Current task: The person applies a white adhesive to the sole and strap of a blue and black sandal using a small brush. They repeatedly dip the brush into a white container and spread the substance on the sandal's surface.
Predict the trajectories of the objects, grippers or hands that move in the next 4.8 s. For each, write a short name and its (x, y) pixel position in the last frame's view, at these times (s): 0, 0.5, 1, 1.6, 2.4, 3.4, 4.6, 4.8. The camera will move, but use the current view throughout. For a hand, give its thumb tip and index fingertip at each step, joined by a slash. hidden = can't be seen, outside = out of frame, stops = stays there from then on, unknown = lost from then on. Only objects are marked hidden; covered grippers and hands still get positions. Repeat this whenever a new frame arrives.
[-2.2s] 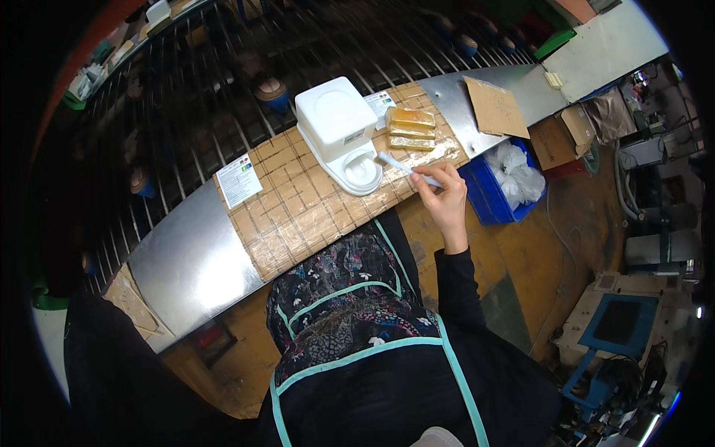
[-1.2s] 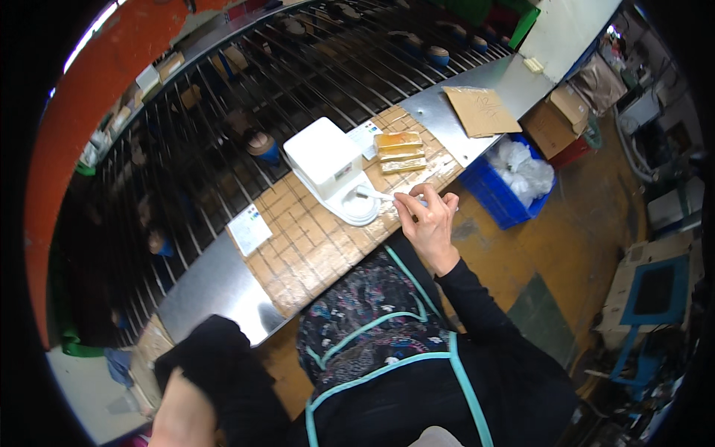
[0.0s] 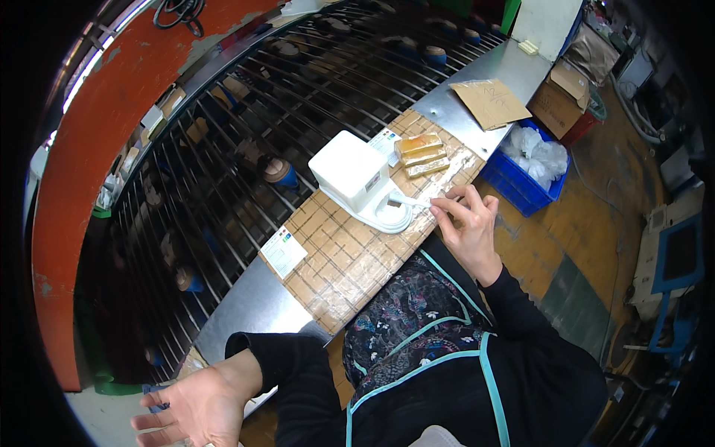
white toothbrush-style glue brush: (418, 203) (393, 214) (333, 248) (334, 267) (364, 199) (292, 280) (293, 265) (303, 267)
glue-stained cardboard piece: (192, 364) (192, 364) (192, 364) (187, 415) (326, 266) (269, 325) (276, 320) (278, 319)
pair of long cotton-tipped sticks: (215, 387) (215, 387) (215, 387) (227, 375) (286, 402) (233, 275) stops
left hand: outside (195, 383)/(164, 371) (211, 402)/(218, 419) (247, 376)/(244, 376) (276, 408)/(281, 397) (267, 279)/(247, 286) (263, 276)/(251, 284) (265, 276)/(252, 283)
right hand: (434, 211)/(435, 206) (402, 217)/(390, 228) (347, 249)/(340, 261) (343, 268)/(339, 280) (351, 217)/(343, 198) (325, 285)/(301, 279) (313, 265)/(295, 259) (339, 270)/(309, 267)

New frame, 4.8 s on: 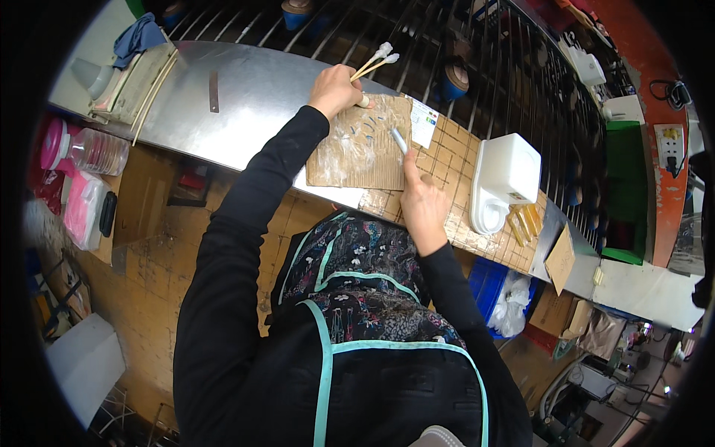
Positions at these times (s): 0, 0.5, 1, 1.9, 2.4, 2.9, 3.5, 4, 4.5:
white toothbrush-style glue brush: (402, 145) (438, 111) (414, 169) (414, 255) (422, 237) (453, 212) (284, 116) (259, 105) (278, 94)
glue-stained cardboard piece: (359, 143) (362, 145) (362, 141) (390, 153) (412, 150) (397, 141) (219, 87) (217, 79) (207, 72)
pair of long cotton-tipped sticks: (366, 68) (367, 67) (349, 54) (309, 94) (341, 58) (311, 71) (125, 128) (189, 76) (198, 74)
left hand: (369, 104)/(352, 92) (371, 102)/(354, 90) (357, 94)/(339, 80) (322, 110)/(319, 87) (347, 73)/(347, 57) (312, 97)/(310, 70) (134, 143)/(138, 131) (187, 90)/(182, 89) (186, 87)/(183, 86)
right hand: (412, 182)/(407, 153) (416, 143)/(415, 139) (395, 183)/(417, 177) (397, 224)/(420, 198) (408, 215)/(423, 196) (419, 201)/(431, 184) (257, 118)/(271, 112) (244, 122)/(257, 96) (256, 113)/(274, 85)

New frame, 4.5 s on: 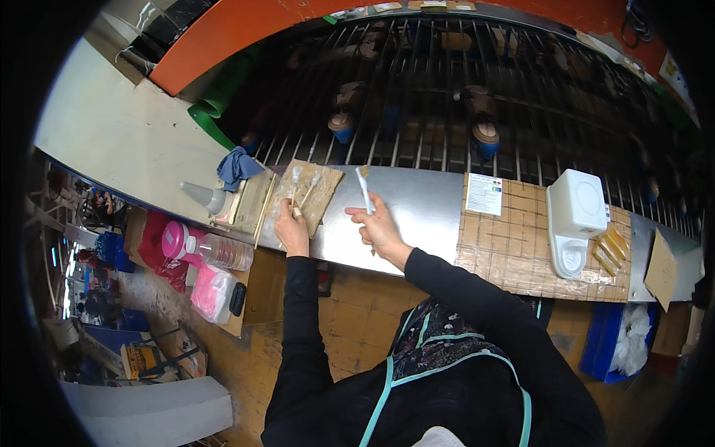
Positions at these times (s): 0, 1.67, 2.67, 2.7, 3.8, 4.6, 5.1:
white toothbrush-style glue brush: (368, 201) (592, 292) (583, 270) (585, 270) (587, 283) stops
pair of long cotton-tipped sticks: (299, 196) (287, 213) stops
left hand: (293, 204)/(290, 203) (470, 153)/(470, 158) (467, 153)/(467, 147) (468, 153)/(468, 146) (502, 172)/(497, 157) (498, 168)/(494, 153) (496, 166)/(495, 153)
right hand: (355, 219)/(364, 193) (592, 297)/(592, 296) (581, 277)/(583, 268) (582, 277)/(584, 269) (518, 160)/(508, 166) (500, 162)/(489, 164) (500, 161)/(486, 164)

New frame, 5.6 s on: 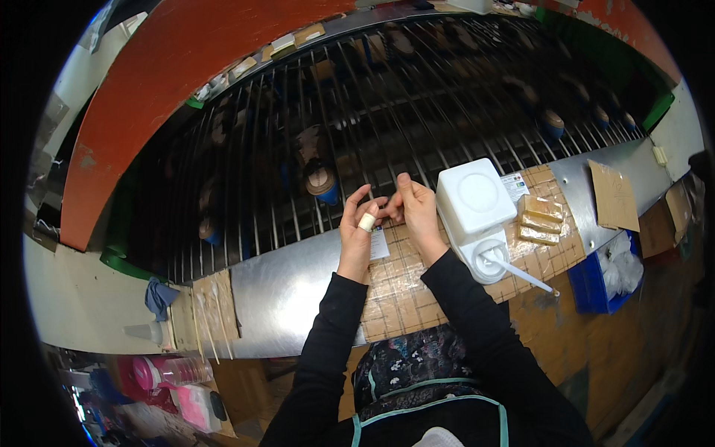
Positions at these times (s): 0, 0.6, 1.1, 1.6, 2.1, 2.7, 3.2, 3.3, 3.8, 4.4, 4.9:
left hand: (375, 205)/(369, 187) (353, 199)/(364, 184) (369, 200)/(373, 186) (382, 203)/(384, 187) (381, 205)/(370, 187) (398, 223)/(393, 215) (372, 212)/(372, 214) (369, 211)/(370, 208) (378, 213)/(379, 208) (376, 215)/(376, 215) (370, 208)/(369, 199)
right hand: (394, 178)/(388, 199) (373, 198)/(371, 205) (382, 190)/(379, 200) (382, 188)/(377, 205) (403, 173)/(402, 205) (405, 208)/(365, 212) (380, 195)/(350, 195) (383, 190)/(351, 187) (381, 192)/(356, 178) (372, 200)/(359, 182) (380, 195)/(365, 177)

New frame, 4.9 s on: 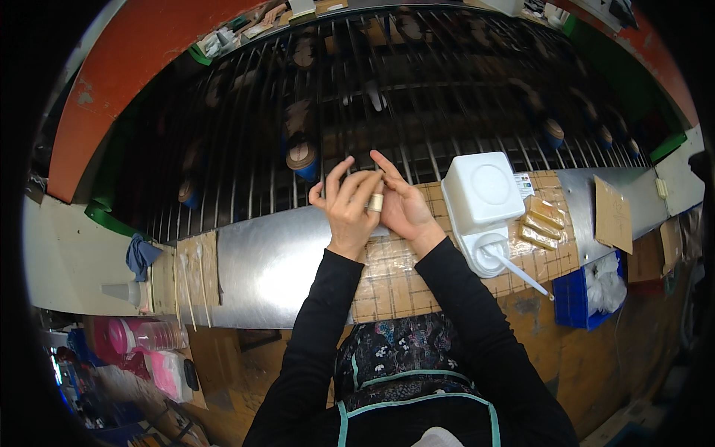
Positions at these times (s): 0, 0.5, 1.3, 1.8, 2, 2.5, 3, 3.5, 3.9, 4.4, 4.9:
left hand: (376, 184)/(376, 174) (382, 197)/(389, 189) (383, 188)/(383, 186) (387, 189)/(387, 181) (396, 193)/(396, 186) (392, 192)/(392, 192) (376, 185)/(374, 188) (391, 190)/(392, 188) (382, 189)/(381, 197) (398, 192)/(397, 187) (386, 191)/(385, 193)
right hand: (388, 172)/(373, 151) (394, 180)/(388, 153) (384, 179)/(378, 155) (405, 163)/(379, 144) (406, 166)/(373, 145) (397, 171)/(370, 149) (404, 175)/(374, 148) (400, 181)/(379, 144) (401, 172)/(385, 141) (402, 174)/(378, 142) (392, 177)/(374, 145)

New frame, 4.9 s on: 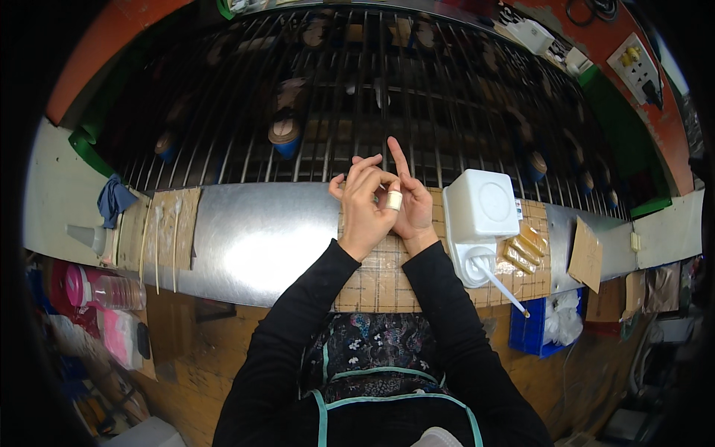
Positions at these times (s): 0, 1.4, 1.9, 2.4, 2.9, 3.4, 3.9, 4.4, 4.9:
sandal on a blue last: (528, 149) (528, 149) (528, 149) (528, 149) (528, 149) (528, 149) (514, 137) stops
left hand: (395, 185)/(394, 187) (387, 180)/(385, 181) (391, 184)/(395, 181) (379, 173)/(374, 176) (371, 176)/(362, 172) (357, 168)/(360, 176) (359, 177)/(359, 185) (362, 180)/(362, 185) (369, 179)/(368, 184)
right hand: (404, 173)/(390, 138) (407, 169)/(385, 142) (398, 167)/(381, 142) (398, 162)/(386, 145) (409, 176)/(404, 180) (537, 175)/(541, 165) (506, 159)/(516, 139) (505, 160)/(512, 140) (502, 164)/(511, 140)

